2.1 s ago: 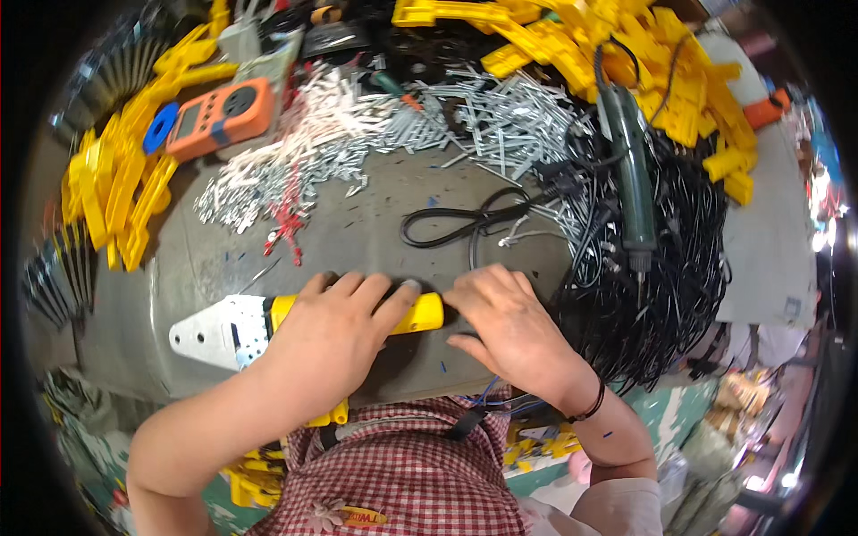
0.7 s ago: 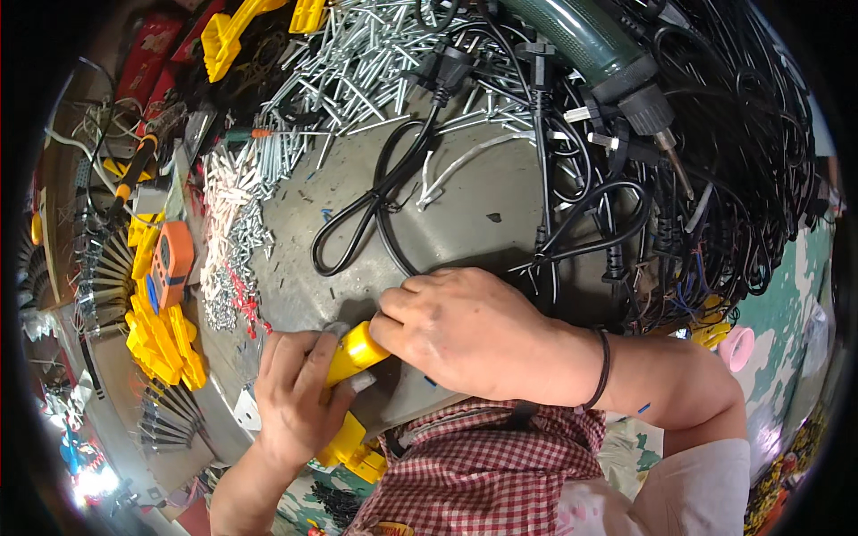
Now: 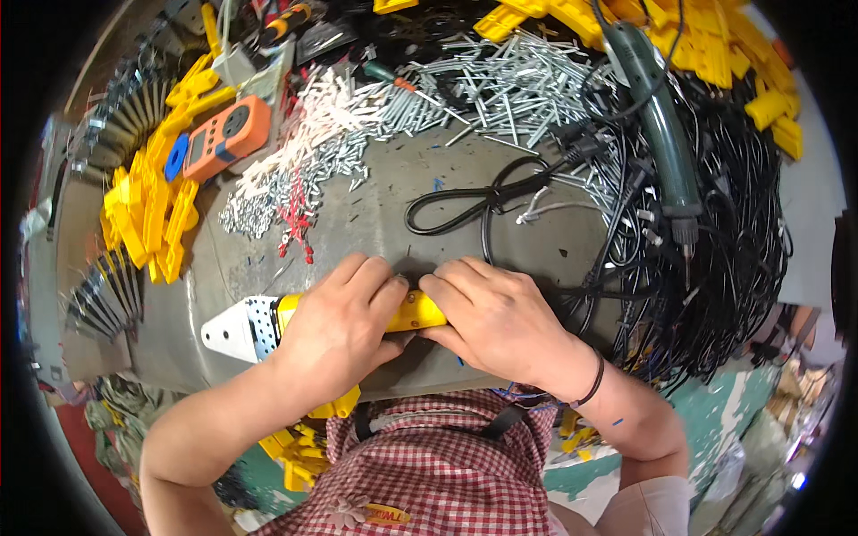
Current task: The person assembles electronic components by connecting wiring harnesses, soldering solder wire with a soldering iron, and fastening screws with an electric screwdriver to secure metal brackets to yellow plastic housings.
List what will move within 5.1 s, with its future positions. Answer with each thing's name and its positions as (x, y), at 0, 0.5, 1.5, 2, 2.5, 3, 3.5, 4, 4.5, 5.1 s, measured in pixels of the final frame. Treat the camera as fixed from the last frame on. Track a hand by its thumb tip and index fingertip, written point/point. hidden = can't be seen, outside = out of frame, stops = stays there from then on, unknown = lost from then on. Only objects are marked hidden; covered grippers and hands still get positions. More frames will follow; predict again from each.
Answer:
yellow-handled pipe welder with metal plate and cord: (295, 319) (303, 318) (338, 330) (345, 325) (347, 321) (337, 330) (281, 316) (301, 315) (303, 314) (324, 322)
dark green electric screwdriver: (664, 134) (664, 134) (664, 134) (664, 134) (664, 134) (664, 134) (664, 134) (664, 134) (727, 152) (475, 343)
left hand: (388, 345)/(398, 292) (401, 345)/(409, 285) (333, 373)/(300, 287) (332, 370)/(308, 290) (331, 363)/(309, 289) (315, 364)/(284, 302) (377, 338)/(330, 235) (396, 345)/(406, 255) (413, 328)/(419, 281) (418, 324)/(417, 302)
right hand: (436, 336)/(435, 294) (434, 336)/(428, 283) (404, 340)/(391, 289) (412, 337)/(395, 285) (412, 333)/(397, 284) (404, 339)/(395, 288) (424, 337)/(396, 282) (430, 327)/(430, 312) (759, 175)/(703, 112) (355, 367)/(435, 181)

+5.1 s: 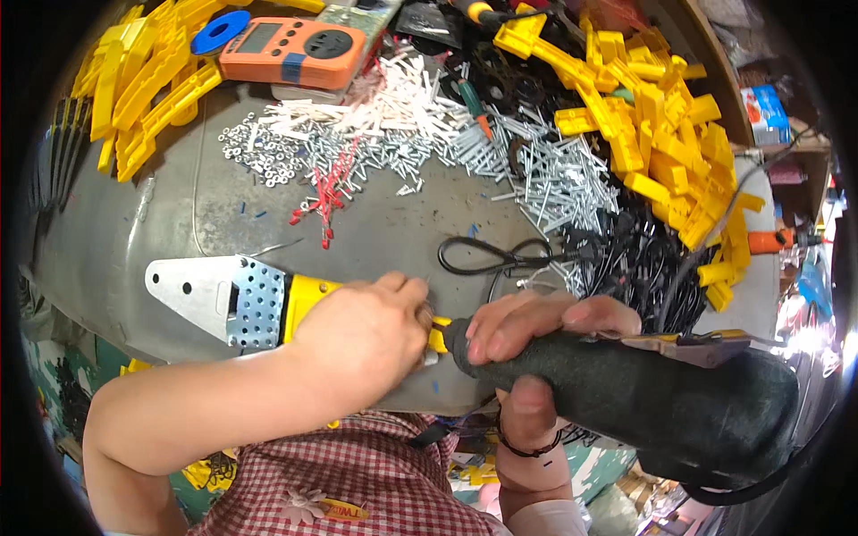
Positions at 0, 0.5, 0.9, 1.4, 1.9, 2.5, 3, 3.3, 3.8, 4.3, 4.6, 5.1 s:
yellow-handled pipe welder with metal plate and cord: (300, 308) (311, 304) (322, 300) (314, 289) (374, 269) (402, 309) (396, 320) (398, 321) (392, 354) (384, 373) (385, 379) (377, 356)
dark green electric screwdriver: (630, 389) (609, 413) (611, 411) (591, 427) (584, 532) (533, 535) outside outside outside (548, 469) (564, 441) (563, 360)
left hand: (407, 343)/(408, 321) (411, 338)/(408, 326) (411, 353)/(418, 317) (399, 344)/(414, 313) (458, 296)/(470, 261) (374, 363)/(412, 268) (371, 360)/(413, 272) (363, 336)/(423, 292) (355, 373)/(416, 346) (351, 392)/(400, 371) (348, 382)/(404, 359) (329, 393)/(346, 303)
right hand: (514, 399)/(591, 280) (504, 417)/(615, 253) (452, 428)/(420, 343) (505, 473)/(568, 325) (604, 525)/(617, 435) (450, 534)/(498, 427) outside/(496, 447) outside/(452, 473) outside/(653, 373) (480, 462)/(454, 328) (399, 448)/(554, 297) (636, 354)/(621, 324)

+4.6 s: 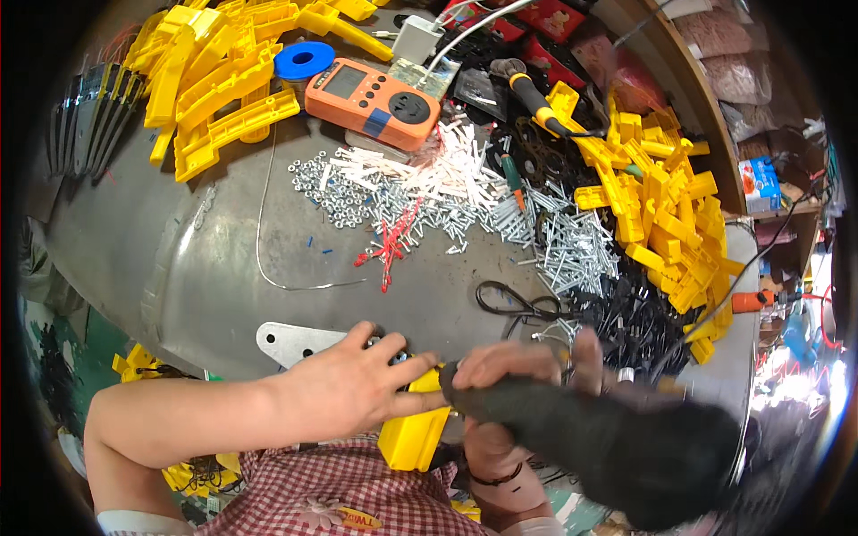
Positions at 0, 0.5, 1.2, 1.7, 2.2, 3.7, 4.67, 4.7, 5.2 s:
yellow-handled pipe welder with metal plate and cord: (418, 409) (418, 389) (414, 387) (412, 391) (413, 389) stops
dark green electric screwdriver: (590, 435) (563, 401) (555, 403) (544, 391) (548, 390) (544, 393) (558, 393) stops
left hand: (384, 410)/(437, 393) (367, 417)/(395, 341) (343, 369)/(392, 329) (340, 370)/(368, 338) (342, 369)/(377, 338) (350, 374)/(354, 359) (355, 378)/(376, 366) (356, 378)/(377, 366) (364, 378)/(384, 364)
right hand: (464, 455)/(581, 349) (625, 398)/(614, 373) (617, 398)/(607, 371) (603, 382)/(589, 359) (603, 375)/(589, 359) (607, 387)/(595, 363) (614, 391)/(607, 369) (615, 392)/(608, 369) (621, 396)/(616, 372)

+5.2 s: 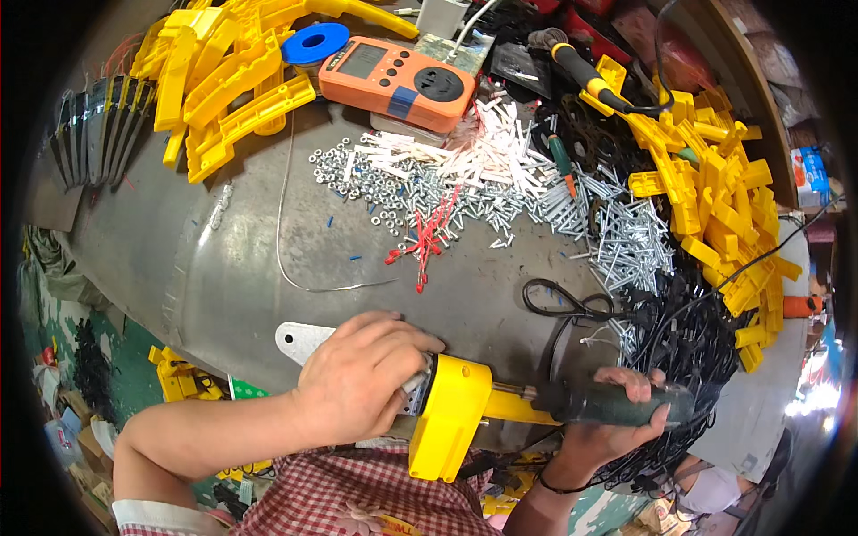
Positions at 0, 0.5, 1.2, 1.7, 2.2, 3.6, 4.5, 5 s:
yellow-handled pipe welder with metal plate and cord: (452, 394) (447, 388) (451, 387) (451, 387) (447, 385) (496, 406) (475, 412) (423, 384)
dark green electric screwdriver: (606, 402) (610, 431) (598, 430) (602, 429) (602, 432) (676, 469) (774, 365) (742, 372)
left hand: (394, 381)/(414, 369) (388, 412)/(399, 378) (356, 230)/(367, 212) (336, 256)/(352, 248) (374, 397)/(369, 394) (426, 423)/(453, 381) (387, 392)/(437, 343) (329, 385)/(359, 319)
right hand: (666, 407)/(663, 379) (661, 433)/(658, 397) (656, 433)/(653, 395) (655, 431)/(652, 389) (653, 436)/(649, 399) (677, 462)/(678, 414) (732, 359)/(748, 352) (565, 419)/(591, 382)

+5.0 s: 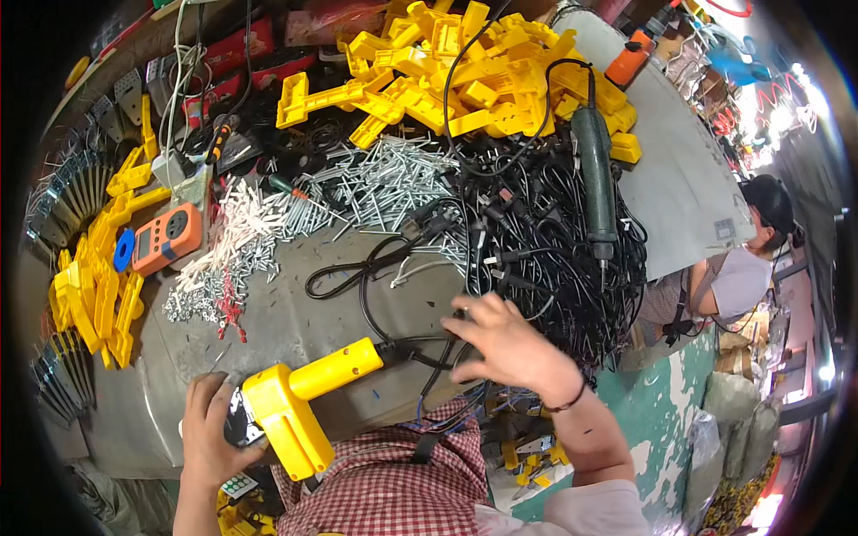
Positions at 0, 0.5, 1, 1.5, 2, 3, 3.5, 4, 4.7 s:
yellow-handled pipe welder with metal plate and cord: (275, 402) (243, 437) (181, 438) (144, 398) (144, 398) (147, 397) (116, 409) outside hidden
left hand: (257, 443)/(230, 387) (240, 466)/(198, 416) (192, 468)/(185, 441) (156, 464)/(145, 452) (258, 489)/(254, 480) (195, 453)/(170, 450) (114, 395)/(84, 354) outside outside
right hand: (461, 357)/(455, 311) (467, 269)/(451, 259) (249, 355)/(241, 345) (186, 195)/(185, 180) (240, 443)/(227, 435) (141, 348)/(134, 347) (284, 183)/(279, 174) (382, 131)/(390, 130) (340, 345)/(327, 332)

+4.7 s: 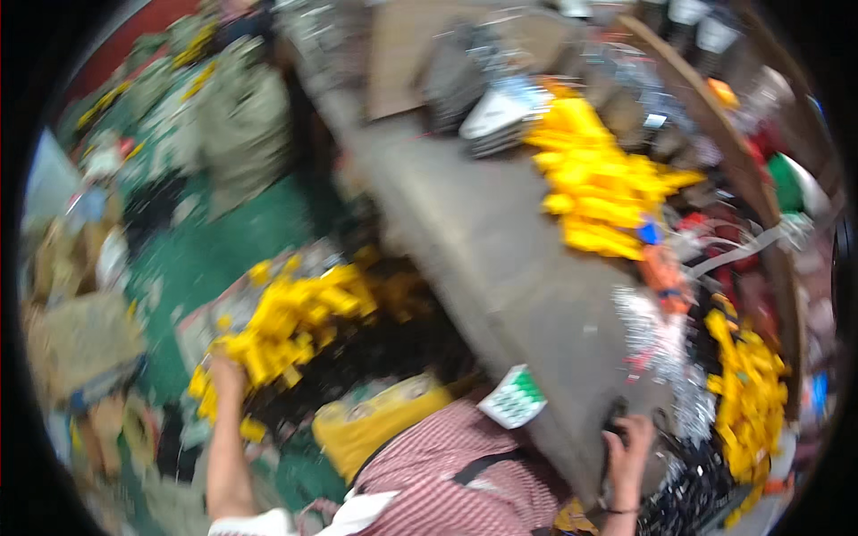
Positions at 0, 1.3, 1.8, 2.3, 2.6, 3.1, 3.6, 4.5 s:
metal heating plate with perforated bracket and red wires: hidden (594, 399) (602, 407) (585, 415) (575, 409) (585, 413) (576, 411) (577, 416)
black plastic spacer disc: (617, 418) (616, 454) (605, 444) (580, 438) (574, 433) (582, 437) (573, 439) (615, 440)
yellow plastic housing half: hidden hidden hidden hidden (775, 436) (769, 440) (778, 471) (625, 346)
left hand: (236, 356)/(234, 343) (584, 439)/(605, 433) (578, 457)/(621, 437) (566, 458)/(601, 433) (554, 451)/(593, 428) (571, 452)/(601, 429) (552, 456)/(591, 433) (626, 359)/(605, 330)
right hand: (607, 436)/(619, 426) (622, 470)/(627, 435) (594, 453)/(642, 419) (758, 447)/(765, 446) (770, 444)/(780, 443) (769, 450)/(776, 447) (775, 479)/(770, 480) (675, 414)/(678, 409)

